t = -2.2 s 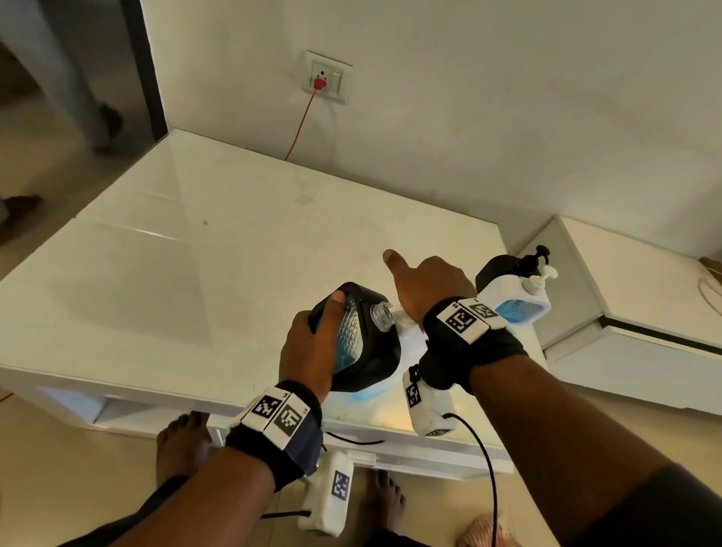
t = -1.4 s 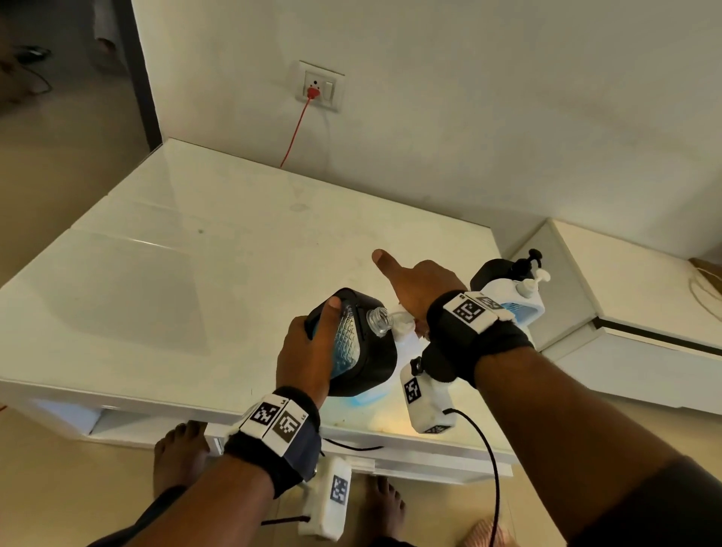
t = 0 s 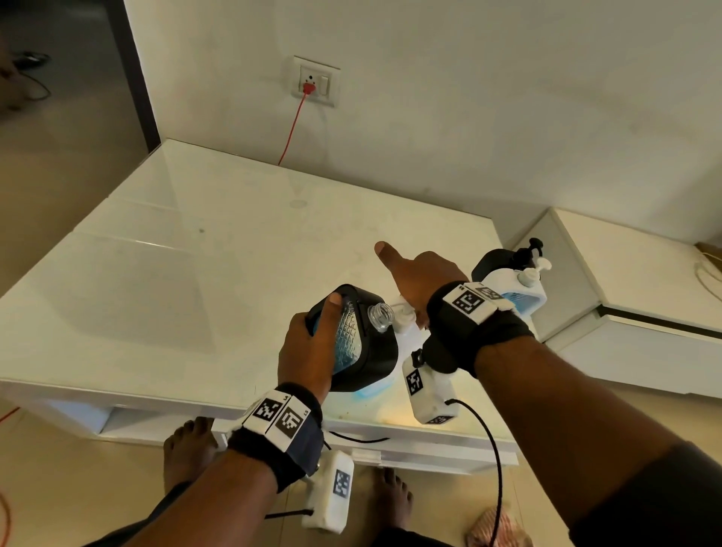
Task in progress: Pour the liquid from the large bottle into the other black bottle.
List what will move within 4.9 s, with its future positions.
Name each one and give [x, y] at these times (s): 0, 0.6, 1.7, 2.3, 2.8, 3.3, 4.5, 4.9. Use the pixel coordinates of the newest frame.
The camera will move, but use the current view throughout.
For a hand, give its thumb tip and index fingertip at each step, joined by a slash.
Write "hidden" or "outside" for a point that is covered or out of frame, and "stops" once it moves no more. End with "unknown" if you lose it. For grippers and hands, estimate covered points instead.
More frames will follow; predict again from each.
right hand: [378, 241]/[405, 292] [381, 251]/[407, 292] [393, 248]/[412, 285] [388, 245]/[408, 287] [389, 244]/[403, 285] [384, 244]/[404, 289] [390, 249]/[412, 285] [384, 248]/[405, 287]

